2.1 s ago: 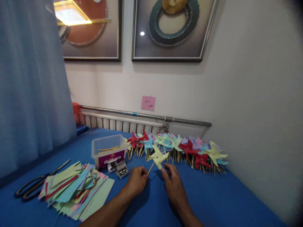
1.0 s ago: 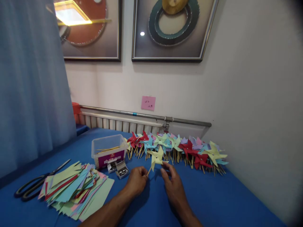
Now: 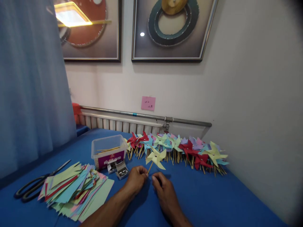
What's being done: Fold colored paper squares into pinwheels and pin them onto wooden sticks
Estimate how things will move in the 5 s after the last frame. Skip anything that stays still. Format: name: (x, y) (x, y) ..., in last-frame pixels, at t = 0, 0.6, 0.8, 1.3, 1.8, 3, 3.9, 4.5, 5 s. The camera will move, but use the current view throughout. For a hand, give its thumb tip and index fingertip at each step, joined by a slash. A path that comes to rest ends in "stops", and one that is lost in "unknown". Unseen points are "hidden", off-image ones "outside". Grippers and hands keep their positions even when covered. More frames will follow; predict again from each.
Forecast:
pale yellow paper pinwheel on a wooden stick: (156, 158) (163, 161) (162, 160) (167, 159) (211, 153) (215, 166) (215, 160) (212, 157) (211, 157)
left hand: (148, 175)/(147, 174) (152, 179)/(152, 180) (151, 180)/(151, 181) (153, 183)/(153, 183) (153, 187)/(154, 188) (153, 187)/(154, 191) (154, 190)/(155, 193) stops
right hand: (153, 175)/(151, 181) (154, 175)/(154, 181) (154, 176)/(154, 181) (160, 174)/(159, 179) (203, 164)/(200, 168) (197, 166)/(197, 170) (205, 168)/(202, 169) (205, 166)/(202, 167) (202, 167)/(202, 168)

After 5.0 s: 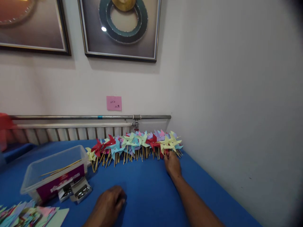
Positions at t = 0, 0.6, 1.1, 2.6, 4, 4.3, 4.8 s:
pale yellow paper square: hidden hidden hidden outside outside outside (90, 188)
left hand: (120, 199)/(123, 202) (120, 200)/(123, 201) (120, 200)/(122, 202) outside outside outside (78, 181)/(77, 183)
right hand: (166, 155)/(166, 156) (166, 156)/(165, 156) (166, 156)/(166, 156) (106, 204)/(115, 213) (107, 204)/(116, 213) (107, 203)/(116, 212) (118, 181)/(109, 193)

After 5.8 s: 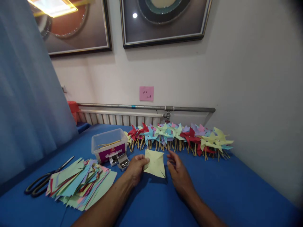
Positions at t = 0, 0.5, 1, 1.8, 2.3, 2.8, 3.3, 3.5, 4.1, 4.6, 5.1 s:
pale yellow paper square: (155, 163) (154, 166) (161, 167) (161, 170) (162, 171) (163, 167) (161, 167) (160, 167) (159, 170) stops
left hand: (151, 158)/(148, 160) (151, 158)/(151, 162) (157, 164)/(153, 164) (153, 164)/(151, 163) (152, 167)/(157, 169) (154, 166)/(157, 163) (157, 167)/(154, 168) (158, 167)/(153, 168) (157, 168)/(152, 169) stops
right hand: (167, 160)/(166, 150) (163, 166)/(158, 164) (162, 163)/(158, 161) (160, 163)/(156, 165) (162, 162)/(156, 165) (161, 163)/(159, 161) (159, 165)/(157, 163) (159, 165)/(157, 163) (158, 166)/(156, 164) (157, 167)/(155, 163) (160, 163)/(157, 162)

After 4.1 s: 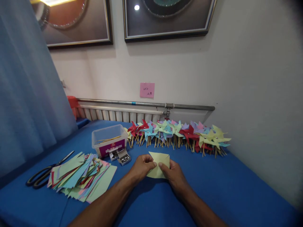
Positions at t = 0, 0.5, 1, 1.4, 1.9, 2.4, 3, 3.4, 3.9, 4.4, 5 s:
pale yellow paper square: (158, 165) (157, 166) (157, 166) (158, 166) (158, 170) (158, 169) (157, 171) stops
left hand: (157, 163)/(152, 164) (156, 164)/(151, 165) (156, 164)/(152, 165) (155, 165)/(151, 165) (158, 169)/(154, 168) (155, 167)/(153, 167) (156, 169)/(155, 168) stops
right hand: (158, 161)/(156, 160) (157, 162)/(155, 159) (160, 159)/(156, 157) (167, 154)/(161, 156) (160, 160)/(163, 164) (162, 157)/(162, 162) (157, 162)/(159, 163) (160, 164)/(160, 163) (160, 164)/(160, 165) (161, 166)/(160, 165) (162, 167)/(160, 164)

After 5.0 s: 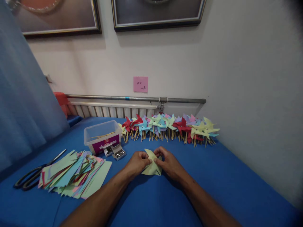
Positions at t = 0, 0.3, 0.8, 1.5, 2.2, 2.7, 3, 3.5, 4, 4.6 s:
pale yellow paper square: (152, 163) (152, 163) (151, 159) stops
left hand: (152, 161)/(149, 161) (152, 160)/(148, 161) (150, 155)/(145, 156) stops
right hand: (156, 159)/(154, 156) (156, 160)/(153, 156) (158, 148)/(157, 151) (151, 153)/(150, 153) (152, 151)/(154, 157) (150, 153)/(149, 152) (151, 152)/(151, 153) (152, 151)/(151, 154) (151, 154)/(149, 154) (151, 154)/(149, 153)

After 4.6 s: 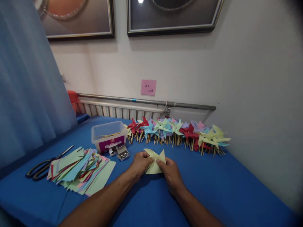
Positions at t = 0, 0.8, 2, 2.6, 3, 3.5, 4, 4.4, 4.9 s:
right hand: (156, 158)/(153, 157) (156, 157)/(154, 157) (156, 158)/(154, 158) (155, 159)/(154, 159) (156, 159)/(154, 158) (154, 158)/(153, 158) (155, 157)/(154, 159) (158, 155)/(159, 159) (162, 159)/(157, 155)

